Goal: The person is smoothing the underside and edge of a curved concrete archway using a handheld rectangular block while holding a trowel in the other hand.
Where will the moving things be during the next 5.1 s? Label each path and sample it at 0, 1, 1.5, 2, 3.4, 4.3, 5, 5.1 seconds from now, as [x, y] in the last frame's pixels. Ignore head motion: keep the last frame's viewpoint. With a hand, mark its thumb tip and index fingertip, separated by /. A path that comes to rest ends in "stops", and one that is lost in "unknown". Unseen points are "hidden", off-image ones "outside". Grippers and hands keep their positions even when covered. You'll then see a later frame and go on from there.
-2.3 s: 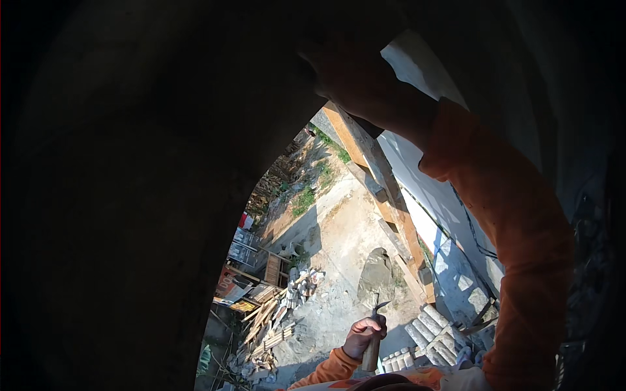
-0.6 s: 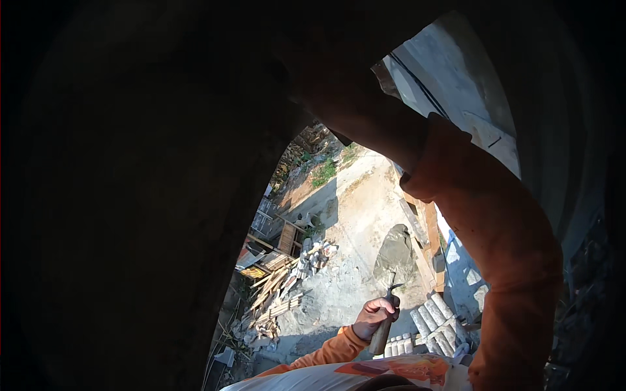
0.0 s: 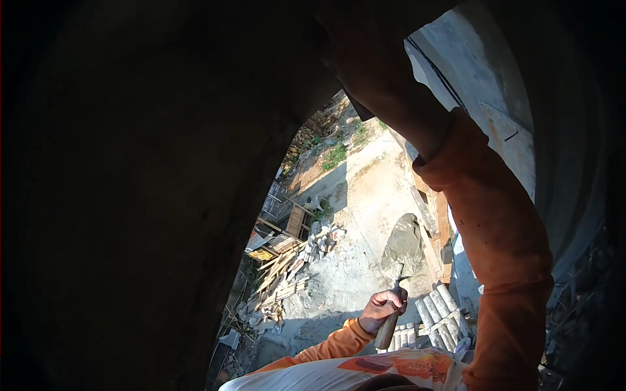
dark rectangular plastering float: [342, 73] [328, 94] [337, 87] [355, 63] [456, 17] [429, 38] [428, 22] [456, 11]
right hand: [315, 63]/[305, 31] [301, 82]/[280, 62] [321, 74]/[300, 55] [344, 43]/[323, 18] outside [411, 6]/outside outside outside

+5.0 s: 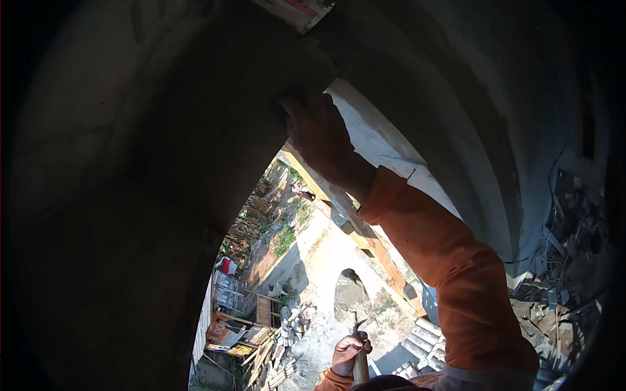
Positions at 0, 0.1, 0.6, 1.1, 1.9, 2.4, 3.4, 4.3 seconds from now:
dark rectangular plastering float: [306, 122] [328, 101] [292, 134] [321, 140] [320, 119] [312, 145] [288, 208] [293, 192]
wooden-handled trowel with mortar: [353, 313] [355, 311] [354, 311] [352, 313] [354, 316] [356, 316] [360, 328] [359, 320]
right hand: [297, 105]/[292, 93] [312, 86]/[308, 73] [287, 122]/[281, 106] [332, 122]/[335, 114] [340, 106]/[341, 102] [328, 132]/[332, 127] [300, 192]/[306, 184] [299, 203]/[296, 189]

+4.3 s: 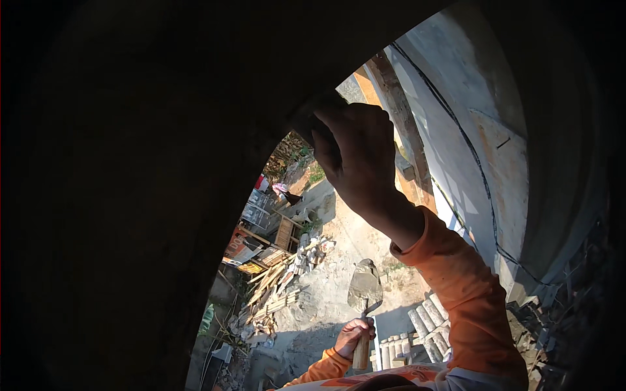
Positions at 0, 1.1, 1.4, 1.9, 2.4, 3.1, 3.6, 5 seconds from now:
dark rectangular plastering float: [315, 119] [378, 13] outside [381, 11] [391, 22] [330, 138] outside outside
right hand: [323, 137]/[321, 114] outside outside [342, 4]/outside [425, 9]/[425, 8] [349, 108]/[348, 109] outside outside

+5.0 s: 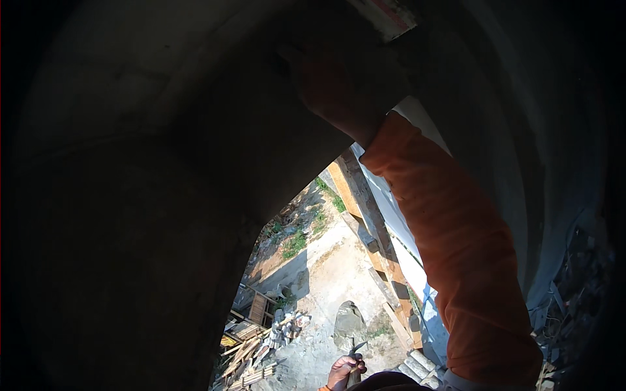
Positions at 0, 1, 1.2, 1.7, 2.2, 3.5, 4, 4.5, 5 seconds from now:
dark rectangular plastering float: [308, 76] [313, 122] [353, 67] [350, 92] [343, 57] [399, 302] [388, 132] [353, 107] [368, 102]
wooden-handled trowel with mortar: [351, 339] [348, 341] [352, 339] [346, 342] [350, 339] [379, 326] [370, 331] [353, 341] [357, 336]
left hand: [352, 365]/[355, 363] [347, 368]/[350, 366] [348, 368]/[352, 366] [349, 367]/[352, 365] [355, 365]/[357, 364] [380, 368]/[378, 370] [370, 365]/[370, 366] [356, 372]/[358, 371] unknown
right hand: [294, 79]/[280, 60] [328, 97]/[313, 81] [333, 70]/[322, 52] [333, 67]/[333, 50] [336, 41]/[328, 22] [417, 307]/[407, 295] [391, 120]/[387, 89] [350, 85]/[340, 64] [360, 73]/[353, 56]

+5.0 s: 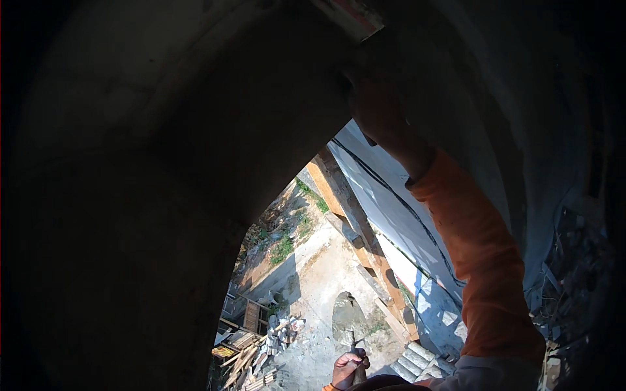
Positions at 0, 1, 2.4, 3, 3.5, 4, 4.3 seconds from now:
dark rectangular plastering float: [356, 106] [395, 279] [326, 48] [341, 72] [326, 65] [261, 96] [250, 103]
wooden-handled trowel with mortar: [357, 325] [364, 311] [351, 327] stops
right hand: [348, 79]/[341, 64] [407, 280]/[397, 269] [316, 46]/[310, 32] [328, 67]/[328, 60] [318, 60]/[309, 46] [240, 93]/[236, 81] [236, 101]/[230, 90]

